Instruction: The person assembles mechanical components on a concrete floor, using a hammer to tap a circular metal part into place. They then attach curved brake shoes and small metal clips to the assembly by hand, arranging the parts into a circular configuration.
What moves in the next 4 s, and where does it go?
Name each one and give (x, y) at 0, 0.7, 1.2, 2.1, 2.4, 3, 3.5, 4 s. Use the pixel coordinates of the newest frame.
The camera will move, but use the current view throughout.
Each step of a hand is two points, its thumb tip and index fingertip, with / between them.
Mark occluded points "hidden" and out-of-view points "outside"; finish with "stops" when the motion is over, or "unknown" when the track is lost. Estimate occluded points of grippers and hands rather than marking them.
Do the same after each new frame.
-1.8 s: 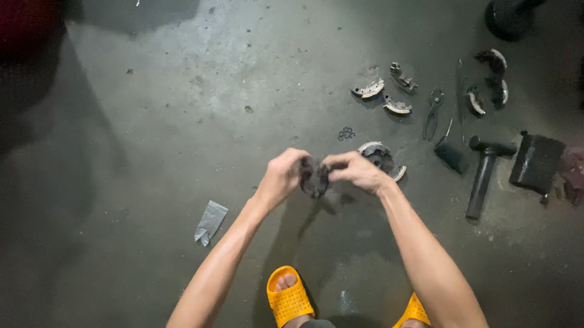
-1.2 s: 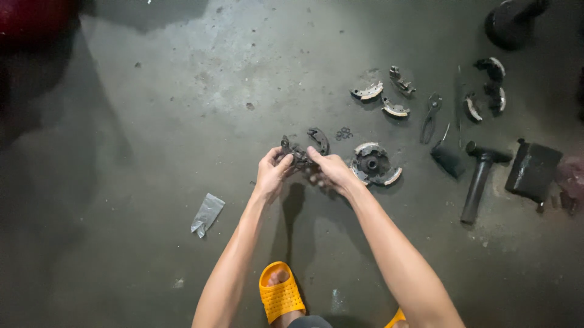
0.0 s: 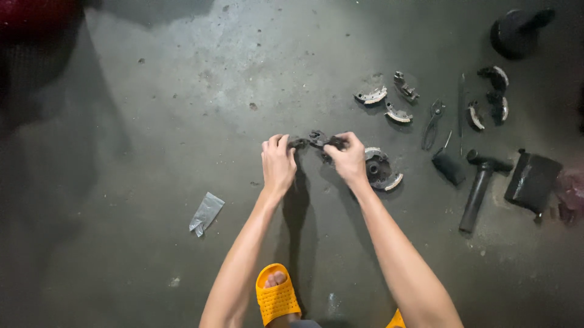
dark worn curved shoe: hidden (305, 141) (283, 154) (299, 164) (303, 158) (310, 144) (315, 171) (314, 173)
thin metal pick: (461, 128) (461, 128) (461, 128) (487, 130) (560, 110) (367, 146) (369, 172) hidden
left hand: (293, 150)/(289, 137) (309, 146)/(303, 136) (293, 153)/(282, 148) (300, 169)/(297, 155) (302, 162)/(306, 153) (311, 146)/(307, 135) (319, 183)/(318, 164) (313, 179)/(309, 169)
right hand: (326, 151)/(333, 140) (318, 148)/(319, 146) (314, 153)/(316, 150) (477, 151)/(475, 154) outside (334, 146)/(332, 142) (314, 187)/(331, 177) (362, 145)/(369, 141)

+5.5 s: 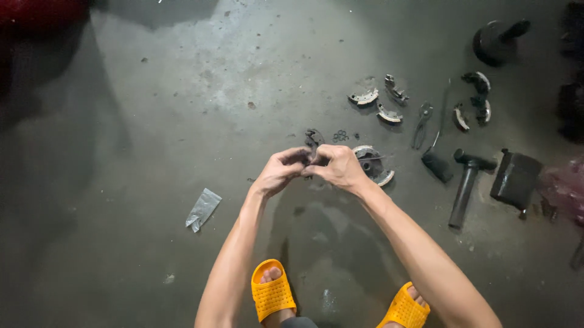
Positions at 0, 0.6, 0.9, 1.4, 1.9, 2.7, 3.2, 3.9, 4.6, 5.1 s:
dark worn curved shoe: (314, 138) (314, 138) (314, 138) (314, 138) (314, 138) (314, 138) (314, 144) (302, 130) (310, 159) (294, 135)
dark worn curved shoe: (308, 160) (312, 166) (314, 165) (294, 138) (304, 137) (288, 142) (268, 139) stops
thin metal pick: (367, 159) (390, 155) (400, 154) (415, 152) hidden hidden hidden (356, 142) (367, 156) (357, 159)
left hand: (305, 167)/(306, 151) (307, 180)/(313, 163) (310, 181)/(316, 164) (305, 145)/(297, 137) (304, 142)/(301, 138) (296, 145)/(290, 139) (309, 145)/(317, 138) (304, 137)/(301, 128) (306, 170)/(309, 153) (303, 143)/(297, 132)
right hand: (304, 173)/(315, 165) (311, 182)/(325, 177) (313, 182)/(330, 178) (370, 142)/(376, 141) (323, 149)/(323, 144) (347, 138)/(350, 126) (383, 132)/(378, 123) (329, 137)/(326, 134) (304, 173)/(325, 166) (328, 154)/(339, 161)

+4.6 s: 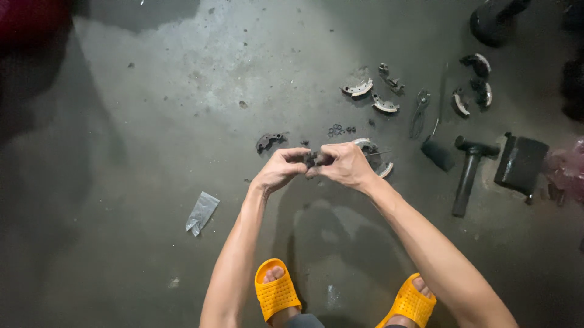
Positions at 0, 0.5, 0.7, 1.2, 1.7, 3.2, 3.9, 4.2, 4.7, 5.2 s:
dark worn curved shoe: (311, 159) (294, 134) (292, 124) (304, 129) (310, 132) (292, 133) (296, 142) (274, 147) (277, 153) (278, 154)
dark worn curved shoe: (300, 167) (300, 167) (300, 167) (300, 167) (300, 167) (300, 167) (300, 167) (300, 167) (300, 167) (283, 176)
thin metal pick: (370, 155) (359, 158) (355, 159) (347, 161) hidden (316, 143) (363, 156) (382, 162) (413, 170) (400, 142)
left hand: (308, 170)/(310, 153) (303, 144)/(297, 132) (296, 134)/(293, 131) (305, 138)/(302, 134) (313, 143)/(306, 135) (304, 135)/(293, 134) (301, 138)/(294, 138) (283, 151)/(271, 132) (277, 159)/(270, 141) (276, 170)/(266, 152)
right hand: (305, 175)/(327, 166) (329, 154)/(341, 160) (373, 129)/(379, 131) (324, 146)/(324, 145) (325, 148)/(327, 146) (320, 149)/(311, 130) (329, 142)/(320, 128) (367, 141)/(357, 127) (369, 153)/(361, 142) (292, 166)/(283, 153)

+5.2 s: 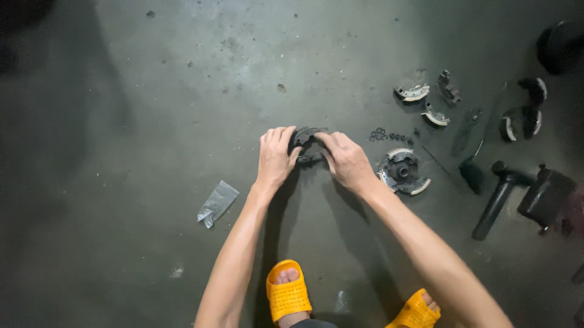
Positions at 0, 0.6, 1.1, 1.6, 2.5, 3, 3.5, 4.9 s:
round clutch assembly with pale-lined shoes: (402, 171) (402, 171) (402, 171) (402, 171) (409, 151) (426, 144) (415, 148) (377, 174)
dark worn curved shoe: (308, 134) (304, 124) (299, 119) (305, 113) (561, 134) hidden hidden hidden
dark worn curved shoe: hidden (277, 147) (287, 148) (290, 151) hidden hidden hidden hidden
dark worn curved shoe: (310, 159) (338, 128) hidden hidden hidden hidden hidden hidden
left hand: (300, 151)/(295, 129) (282, 143)/(283, 134) (290, 146)/(291, 137) (293, 147)/(295, 139) (374, 155)/(380, 149) (381, 163)/(395, 147) (389, 160)/(391, 152) (356, 181)/(357, 153)
right hand: (323, 151)/(317, 135) (331, 126)/(330, 115) (307, 119)/(301, 107) (319, 107)/(308, 92) (540, 148)/(552, 132) outside (537, 117)/(556, 111) (377, 164)/(376, 157)

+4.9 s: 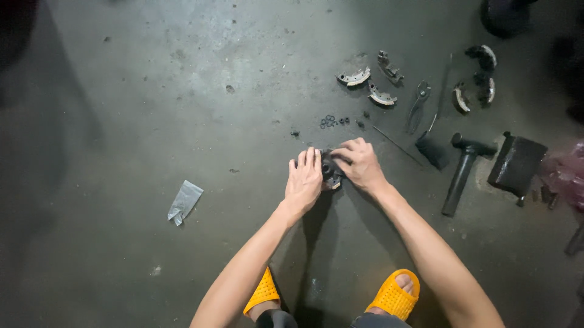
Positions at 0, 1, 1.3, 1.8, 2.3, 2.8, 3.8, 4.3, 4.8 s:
round clutch assembly with pale-lined shoes: (328, 169) (328, 162) (328, 162) (330, 161) (328, 162) (329, 162) (349, 169) (347, 170) (327, 157)
left hand: (322, 179)/(316, 152) (327, 185)/(314, 145) (327, 186)/(315, 145) (324, 184)/(316, 144) (323, 184)/(315, 144) (324, 183)/(316, 143) (362, 197)/(345, 142) (363, 195)/(342, 147) (324, 185)/(342, 145)
right hand: (336, 159)/(333, 152) (363, 151)/(371, 142) (360, 156)/(357, 138) (346, 153)/(352, 142) (337, 155)/(340, 151) (358, 153)/(357, 133) (353, 180)/(354, 144) (353, 177)/(352, 148) (362, 156)/(369, 148)

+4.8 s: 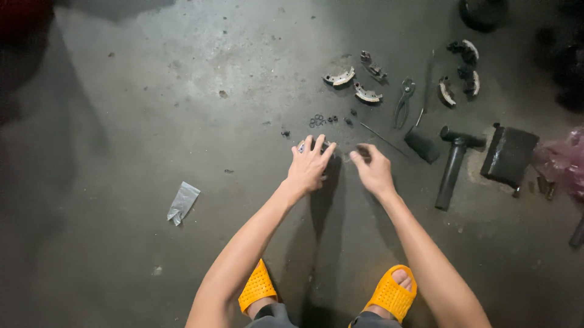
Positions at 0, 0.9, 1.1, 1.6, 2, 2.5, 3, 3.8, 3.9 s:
left hand: (318, 185)/(332, 145) (327, 177)/(306, 136) stops
right hand: (352, 155)/(359, 147) (343, 115)/(345, 107) (344, 125)/(344, 118) (331, 144)/(328, 140) (326, 143)/(327, 143) (353, 144)/(347, 121) (334, 148)/(336, 130) (328, 147)/(331, 138) (332, 144)/(335, 133)

